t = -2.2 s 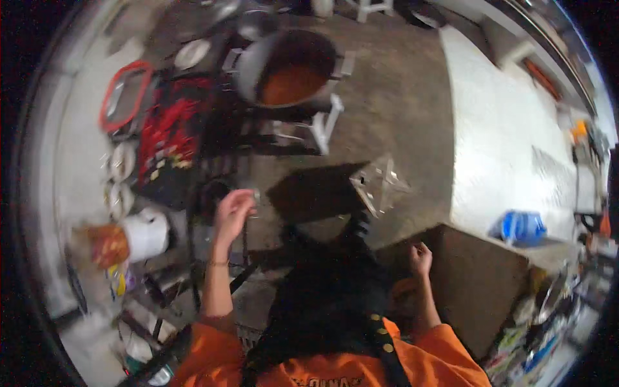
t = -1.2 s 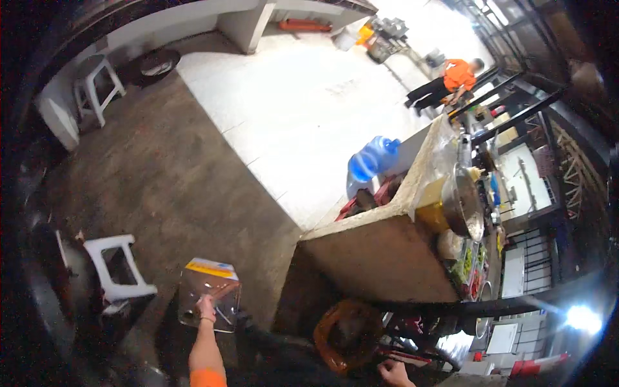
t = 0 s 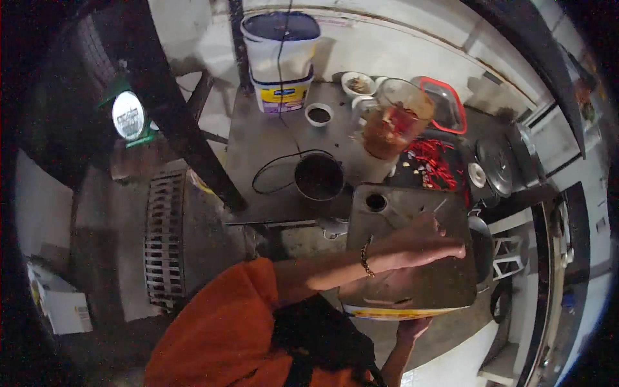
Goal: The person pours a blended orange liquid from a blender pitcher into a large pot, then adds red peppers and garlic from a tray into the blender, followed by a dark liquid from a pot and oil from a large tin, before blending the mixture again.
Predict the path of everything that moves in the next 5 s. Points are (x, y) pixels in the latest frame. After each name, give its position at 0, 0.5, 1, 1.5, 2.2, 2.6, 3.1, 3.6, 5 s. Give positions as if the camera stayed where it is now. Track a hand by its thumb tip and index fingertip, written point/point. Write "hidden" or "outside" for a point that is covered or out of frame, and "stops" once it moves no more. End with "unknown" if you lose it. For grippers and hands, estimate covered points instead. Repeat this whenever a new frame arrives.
large square cooking oil tin: (410, 252) (404, 245) (402, 240) (412, 250) (416, 249) (414, 249) (417, 254) (407, 244) (380, 292)
left hand: (458, 251)/(429, 256) (422, 205)/(399, 217) (407, 183)/(401, 196) (410, 185)/(406, 195) (412, 179)/(402, 191) (408, 181)/(400, 189) (410, 184)/(404, 190) (422, 196)/(404, 208) (376, 295)/(369, 293)
right hand: (424, 313)/(427, 303) (450, 318)/(447, 310) (468, 320)/(458, 308) (487, 325)/(469, 323) (497, 328)/(483, 313) (500, 330)/(475, 332) (491, 335)/(482, 326) (469, 329)/(458, 317) outside

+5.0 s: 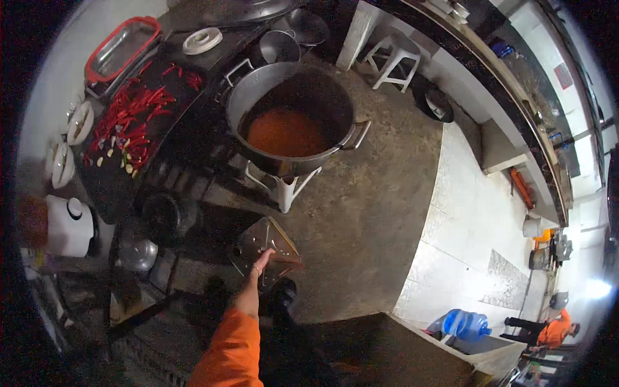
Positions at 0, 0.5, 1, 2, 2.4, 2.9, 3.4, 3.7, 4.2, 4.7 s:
large square cooking oil tin: (265, 252) (249, 254) stops
left hand: (273, 251)/(272, 251) (254, 276)/(251, 274) (178, 383)/(178, 375) (168, 368)/(171, 363) (173, 353)/(178, 349) (184, 359)/(190, 354) (183, 359)/(189, 350) (181, 364)/(186, 353) (201, 362)/(192, 354) (183, 361)/(185, 353)
right hand: (371, 376)/(366, 375) (316, 317)/(316, 316) (82, 284)/(87, 281) (53, 277)/(54, 259) unknown

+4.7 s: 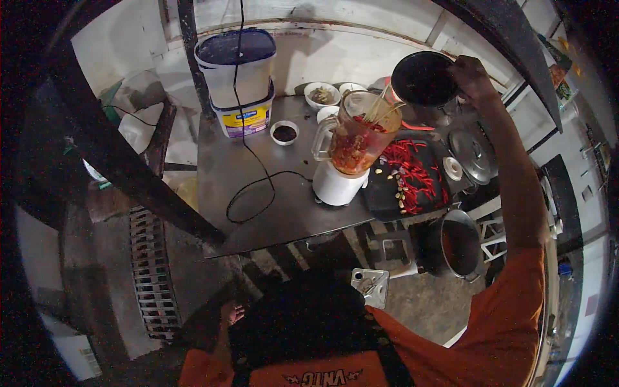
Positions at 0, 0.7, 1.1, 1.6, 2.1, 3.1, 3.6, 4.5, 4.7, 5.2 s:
small steel pot with handle: (426, 87) (422, 84) (424, 86) (420, 88) (444, 109) (269, 204) stops
round white blender lid: (452, 168) (452, 168) (452, 168) (452, 168) (452, 168) (452, 168) (453, 166) (458, 129) (438, 92) (374, 103)
left hand: (234, 300)/(239, 296) (232, 300)/(239, 296) (243, 310)/(246, 303) (232, 298)/(242, 297) (226, 297)/(237, 298) (248, 251)/(251, 251) (310, 206)/(307, 204) (412, 167)/(409, 148) (438, 106)/(428, 76) (386, 104)/(385, 89)
right hand: (447, 70)/(449, 70) (445, 64)/(447, 66) (444, 66)/(449, 70) (441, 71)/(450, 74) (467, 119)/(465, 107) (283, 212)/(285, 205) (447, 170)/(451, 167) (461, 150)/(466, 134) (442, 127)/(443, 106) (421, 148)/(406, 150)

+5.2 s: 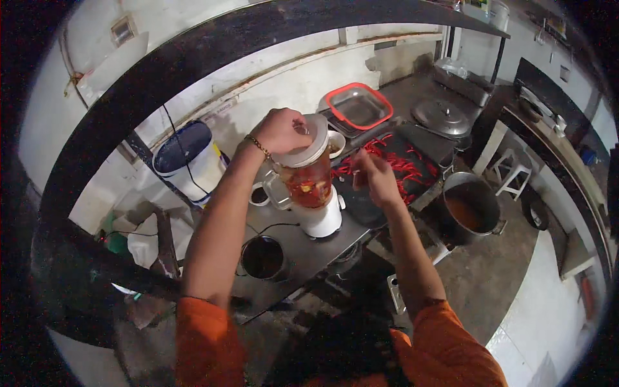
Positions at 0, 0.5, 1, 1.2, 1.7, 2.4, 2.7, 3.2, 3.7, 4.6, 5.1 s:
round white blender lid: (301, 140) (301, 151) (296, 159) (301, 157) (298, 155) (294, 156) (297, 155) (298, 154) (300, 153) (296, 154) (293, 153)
left hand: (306, 138)/(302, 124) (303, 151)/(302, 139) (323, 135)/(306, 137) (324, 135)/(309, 136) (323, 130)/(313, 132) (324, 130)/(312, 133) (327, 130)/(316, 132) (327, 129)/(316, 130) (330, 128)/(318, 130) (327, 130)/(312, 131) (315, 130)/(313, 130)
right hand: (359, 155)/(351, 162) (350, 197)/(351, 195) (335, 201)/(333, 198) (331, 199)/(335, 207) (342, 193)/(341, 212) (404, 293)/(403, 290) (396, 273)/(399, 274) (396, 281)/(399, 280) stops

